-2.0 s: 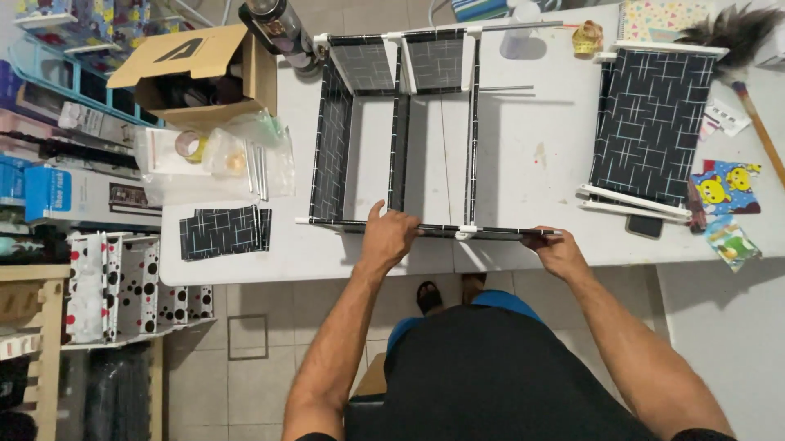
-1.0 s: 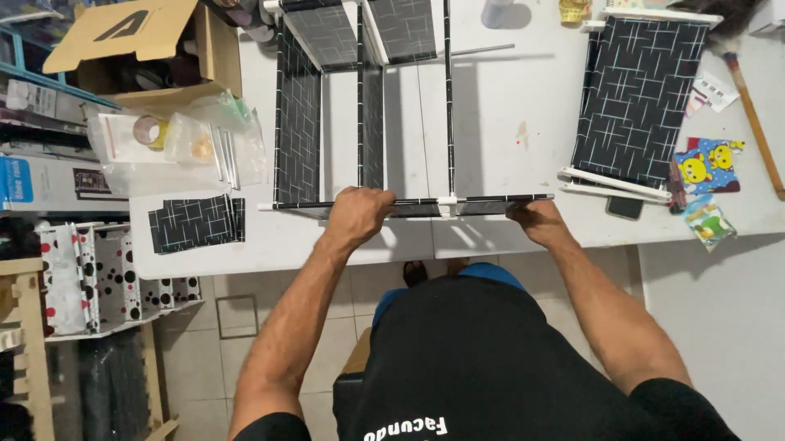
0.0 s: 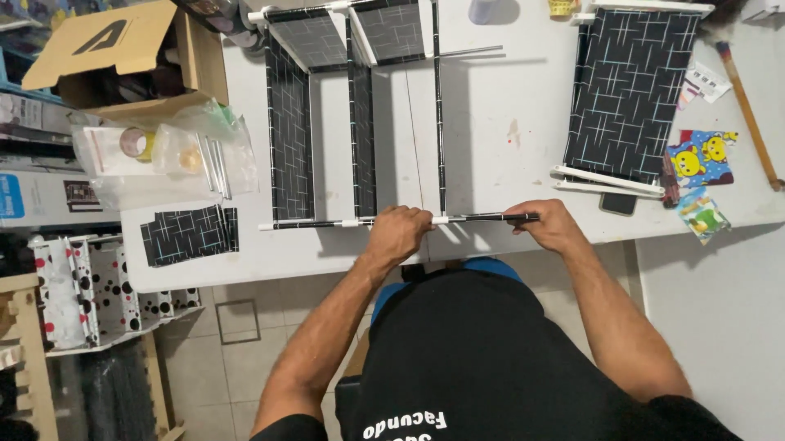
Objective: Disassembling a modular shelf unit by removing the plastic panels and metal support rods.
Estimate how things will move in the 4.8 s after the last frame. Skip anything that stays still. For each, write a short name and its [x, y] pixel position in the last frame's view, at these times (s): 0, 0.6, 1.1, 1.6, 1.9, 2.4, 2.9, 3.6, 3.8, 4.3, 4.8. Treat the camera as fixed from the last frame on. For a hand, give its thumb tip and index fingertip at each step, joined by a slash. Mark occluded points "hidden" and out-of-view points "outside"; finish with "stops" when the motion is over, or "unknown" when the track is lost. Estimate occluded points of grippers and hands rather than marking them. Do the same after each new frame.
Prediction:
small black patterned plastic panel: [497, 218] [505, 216] [557, 207] [479, 206] [399, 206] [232, 264] [196, 230] [187, 234] stops
left hand: [431, 225]/[425, 225] [429, 225]/[423, 224] [438, 224]/[432, 222] [459, 218]/[445, 172] [329, 219]/[300, 177] [169, 264]/[165, 260] [148, 249]/[147, 259] [198, 244]/[188, 238] [248, 236]/[248, 225] [444, 230]/[443, 219] [451, 224]/[438, 224]
right hand: [517, 224]/[507, 215] [511, 216]/[506, 213] [568, 209]/[562, 204] unknown

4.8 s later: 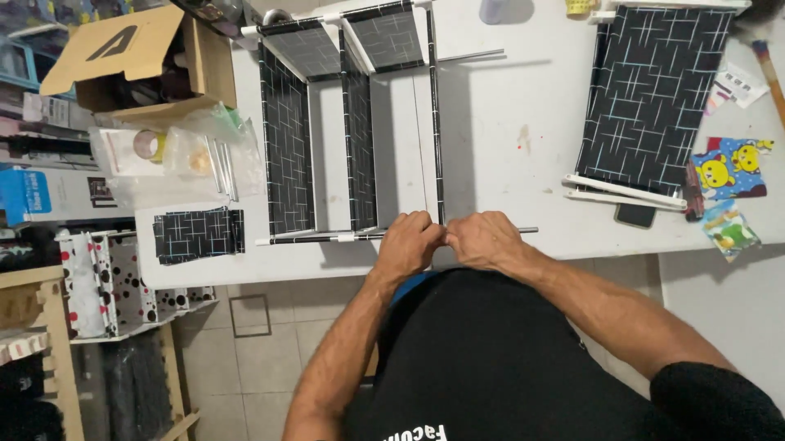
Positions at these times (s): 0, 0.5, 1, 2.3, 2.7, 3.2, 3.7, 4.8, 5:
black and white modular shelf unit: [352, 130] [359, 132] [382, 129] [365, 260] [369, 233] [367, 201] [358, 184] [326, 155] [324, 158]
metal support rod: [493, 232] [501, 232] [508, 247] [584, 149] [585, 112] [583, 63] [572, 58] [526, 228] [552, 221]
metal support rod: hidden hidden hidden [566, 407] [566, 407] [566, 407] [566, 407] [522, 247] [530, 240]
left hand: [448, 240]/[435, 239] [455, 243]/[441, 241] [461, 249]/[446, 247] [486, 169]/[481, 184] [488, 128]/[466, 152] [483, 88]/[485, 95] [479, 62]/[480, 73] [474, 242]/[469, 228] [473, 236]/[462, 223]
right hand: [443, 231]/[465, 243] [454, 235]/[475, 245] [463, 244]/[479, 257] [511, 171]/[555, 192] [499, 145]/[542, 132] [508, 89]/[557, 94] [532, 63]/[540, 60] [497, 241]/[512, 237] [520, 225]/[517, 210]

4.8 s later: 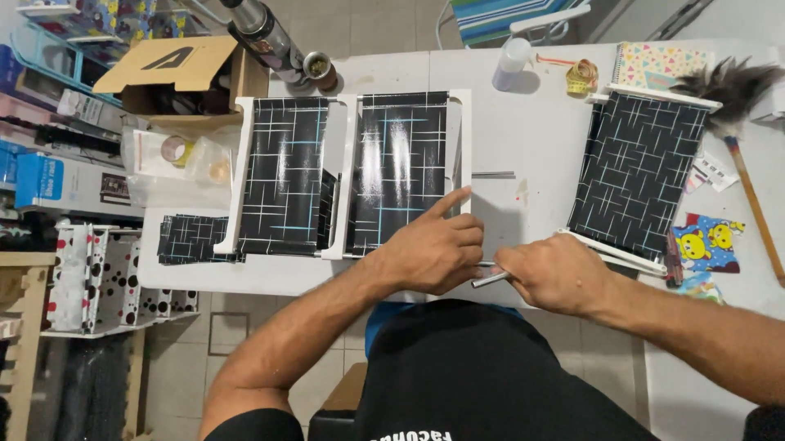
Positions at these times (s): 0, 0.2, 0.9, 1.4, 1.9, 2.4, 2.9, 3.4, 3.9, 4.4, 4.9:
black and white modular shelf unit: [348, 178] [344, 181] [343, 175] [392, 205] [394, 192] [371, 206] [370, 213] [374, 221] [345, 273] [383, 178] [394, 158]
metal support rod: [525, 266] [548, 262] [541, 275] [550, 298] [543, 276] [536, 239] [553, 245] [562, 258] [616, 245] [552, 274] [565, 258]
metal support rod: [527, 266] [535, 258] [538, 272] [549, 307] [541, 284] [528, 256] [542, 266] [552, 274] [607, 262] [547, 288] [559, 269]
metal support rod: [501, 280] [501, 280] [501, 280] [541, 307] [533, 278] [519, 260] [522, 265] [538, 274] [590, 260] [539, 289] [551, 268]
metal support rod: [493, 174] [493, 174] [493, 174] [493, 174] [493, 174] [493, 174] [493, 174] [493, 174] [493, 174] [516, 225] [536, 270]
left hand: [479, 268]/[475, 255] [479, 262]/[469, 250] [394, 178]/[407, 168] [406, 97]/[423, 86] [468, 271]/[471, 240] [484, 261]/[478, 236] [487, 249]/[464, 252] [507, 266]/[483, 267] [463, 187]/[435, 205] [511, 275]/[532, 221] [509, 268]/[502, 247]
right hand: [499, 271]/[512, 269] [521, 258]/[520, 245] [532, 279]/[518, 263] [530, 306]/[534, 309] [524, 277]/[520, 274] [508, 248]/[520, 256] [511, 247]/[534, 245] [549, 260]/[559, 271] [591, 240]/[586, 241] [536, 287]/[542, 282] [543, 261]/[550, 269]

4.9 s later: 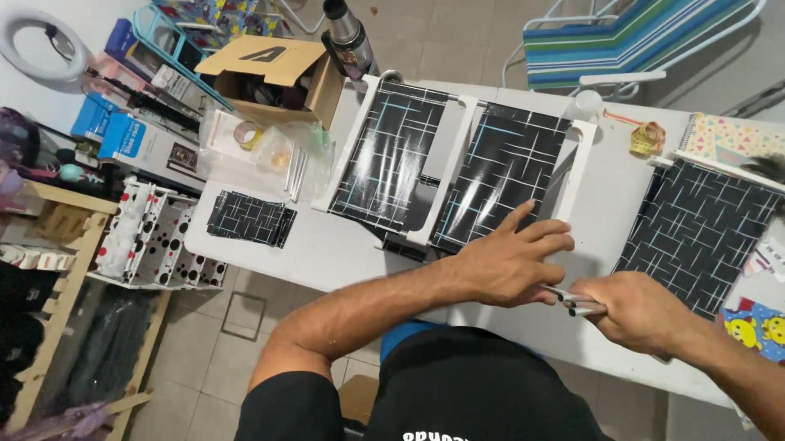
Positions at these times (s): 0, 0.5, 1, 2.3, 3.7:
black and white modular shelf unit: [456, 178] [443, 184] [440, 190] [446, 187] [437, 179]
metal support rod: [607, 309] [621, 296] [640, 293] [621, 306] [295, 295]
metal support rod: [607, 312] [622, 299] [640, 299] [621, 311] [292, 300]
metal support rod: [607, 304] [621, 292] [638, 284] [621, 301] [299, 291]
metal support rod: [595, 300] [602, 288] [612, 278] [613, 305] [218, 284]
left hand: [551, 304]/[546, 283] [561, 295]/[559, 275] [568, 292]/[564, 274] [559, 301]/[556, 286] [306, 287]/[322, 287]
right hand: [583, 306]/[589, 316] [595, 292]/[607, 297] [610, 281]/[605, 282] [594, 302]/[601, 308] [387, 348]/[379, 327]

